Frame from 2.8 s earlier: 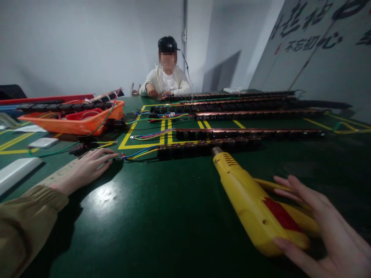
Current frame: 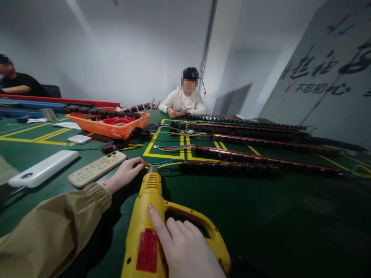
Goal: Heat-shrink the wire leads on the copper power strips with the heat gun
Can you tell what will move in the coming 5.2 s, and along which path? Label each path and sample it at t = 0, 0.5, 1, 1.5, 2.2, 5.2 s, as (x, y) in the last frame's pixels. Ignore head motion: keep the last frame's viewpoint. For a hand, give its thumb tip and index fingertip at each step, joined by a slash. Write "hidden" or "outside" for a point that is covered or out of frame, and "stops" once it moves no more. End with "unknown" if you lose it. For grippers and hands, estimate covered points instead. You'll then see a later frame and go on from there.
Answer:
yellow heat gun: (148, 230) (139, 234) (152, 235) (192, 218) (193, 216) hidden
left hand: (145, 164)/(146, 167) (144, 166)/(147, 164) (146, 166)/(148, 160) (147, 167)/(146, 169) (148, 168)/(145, 178) (150, 168)/(151, 171)
right hand: (158, 258)/(149, 206) (152, 247)/(141, 208) (159, 267)/(156, 207) (181, 274)/(195, 196) (189, 260)/(198, 195) unknown

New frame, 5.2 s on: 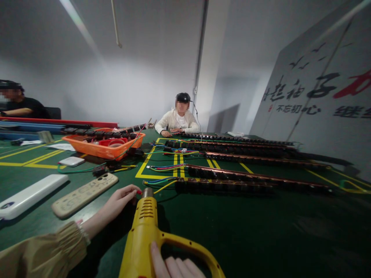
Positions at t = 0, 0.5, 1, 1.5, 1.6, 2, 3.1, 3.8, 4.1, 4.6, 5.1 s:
yellow heat gun: hidden hidden hidden (180, 246) (187, 248) (202, 240) (156, 249) (171, 243) (195, 234) (204, 236) (185, 240)
colored wire leads of a copper power strip: (161, 185) (160, 183) (161, 186) (164, 183) (166, 183) (172, 183) (164, 183) (167, 182) (162, 181) (164, 181) (160, 181)
left hand: (140, 191)/(142, 194) (145, 178)/(146, 187) (152, 194)/(151, 199) (157, 192)/(160, 180) (157, 192)/(162, 180) (162, 193)/(169, 181) (143, 182)/(147, 182) stops

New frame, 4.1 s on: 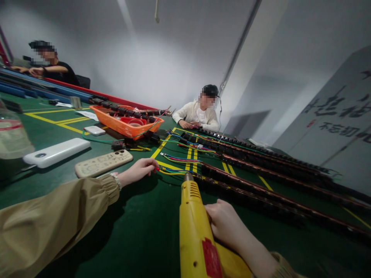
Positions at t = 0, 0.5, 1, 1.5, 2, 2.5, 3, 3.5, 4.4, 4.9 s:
yellow heat gun: (198, 235) (206, 239) (186, 236) (159, 233) (151, 232) (190, 232) (199, 227) (164, 226) (203, 224) (183, 235)
right hand: (208, 219)/(205, 223) (215, 218)/(212, 223) (199, 216)/(197, 218) (177, 212)/(176, 211) (171, 212)/(170, 209) (204, 215)/(201, 215) (206, 210)/(205, 213) (178, 207)/(177, 208) (214, 207)/(208, 200) (196, 213)/(189, 204)

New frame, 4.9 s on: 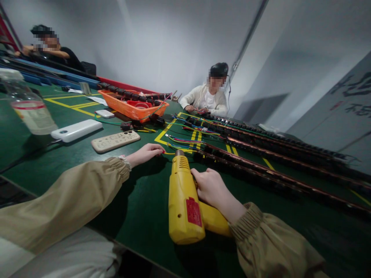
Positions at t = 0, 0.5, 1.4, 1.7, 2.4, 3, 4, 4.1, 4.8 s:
yellow heat gun: (185, 199) (163, 197) (202, 193) (192, 190) (165, 193) (178, 194) (197, 196) (193, 197) (171, 199)
colored wire leads of a copper power strip: (172, 152) (178, 151) (178, 151) (176, 150) (178, 149) (182, 149) (175, 151) (175, 151) (179, 153)
left hand: (164, 151)/(165, 154) (163, 151)/(164, 153) (162, 153)/(165, 153) (162, 152)/(164, 151) (161, 151)/(164, 150) (162, 151)/(164, 150) (160, 150)/(161, 152) (160, 151)/(161, 152) (158, 157)/(162, 154)
right hand: (197, 183)/(192, 177) (179, 183)/(177, 176) (214, 182)/(209, 177) (206, 179)/(201, 173) (181, 180)/(178, 173) (192, 181)/(188, 175) (209, 184)/(204, 179) (206, 185)/(201, 180) (187, 186)/(182, 178)

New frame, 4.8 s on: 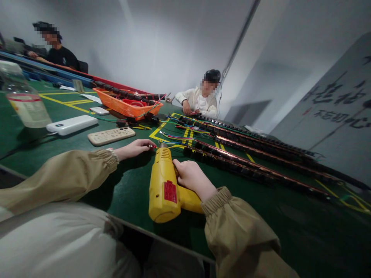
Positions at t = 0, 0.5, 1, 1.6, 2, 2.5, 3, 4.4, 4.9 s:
yellow heat gun: (164, 185) (165, 185) (170, 183) (182, 181) (181, 180) (182, 181) (164, 181) (182, 180) (156, 178)
left hand: (153, 149)/(156, 148) (150, 152)/(156, 149) (157, 144)/(156, 150) stops
right hand: (179, 174)/(175, 167) (178, 175)/(175, 167) (182, 177)/(179, 169) (193, 174)/(189, 168) (195, 172)/(190, 167) (193, 172)/(190, 167) (179, 171)/(176, 167) (194, 172)/(190, 167) (172, 169)/(169, 161)

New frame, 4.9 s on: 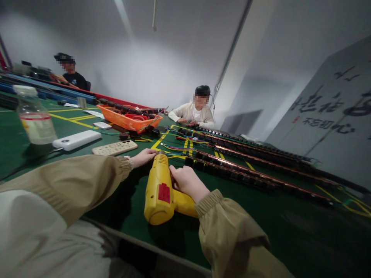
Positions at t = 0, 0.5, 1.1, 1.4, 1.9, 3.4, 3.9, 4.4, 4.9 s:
yellow heat gun: (160, 190) (171, 191) (190, 191) (188, 191) (156, 191) (189, 191) stops
left hand: (159, 155)/(159, 158) (158, 155)/(159, 156) (160, 154)/(160, 156) (159, 154)/(159, 156) (160, 153)/(159, 156) (159, 156)/(159, 155) (161, 159)/(161, 160) (166, 159)/(173, 158) (161, 159)/(173, 157)
right hand: (175, 181)/(172, 173) (185, 182)/(181, 175) (202, 183)/(198, 177) (202, 183)/(197, 176) (173, 182)/(170, 174) (200, 184)/(196, 179) (201, 185)/(196, 179) (199, 184)/(197, 180) (198, 183)/(196, 178)

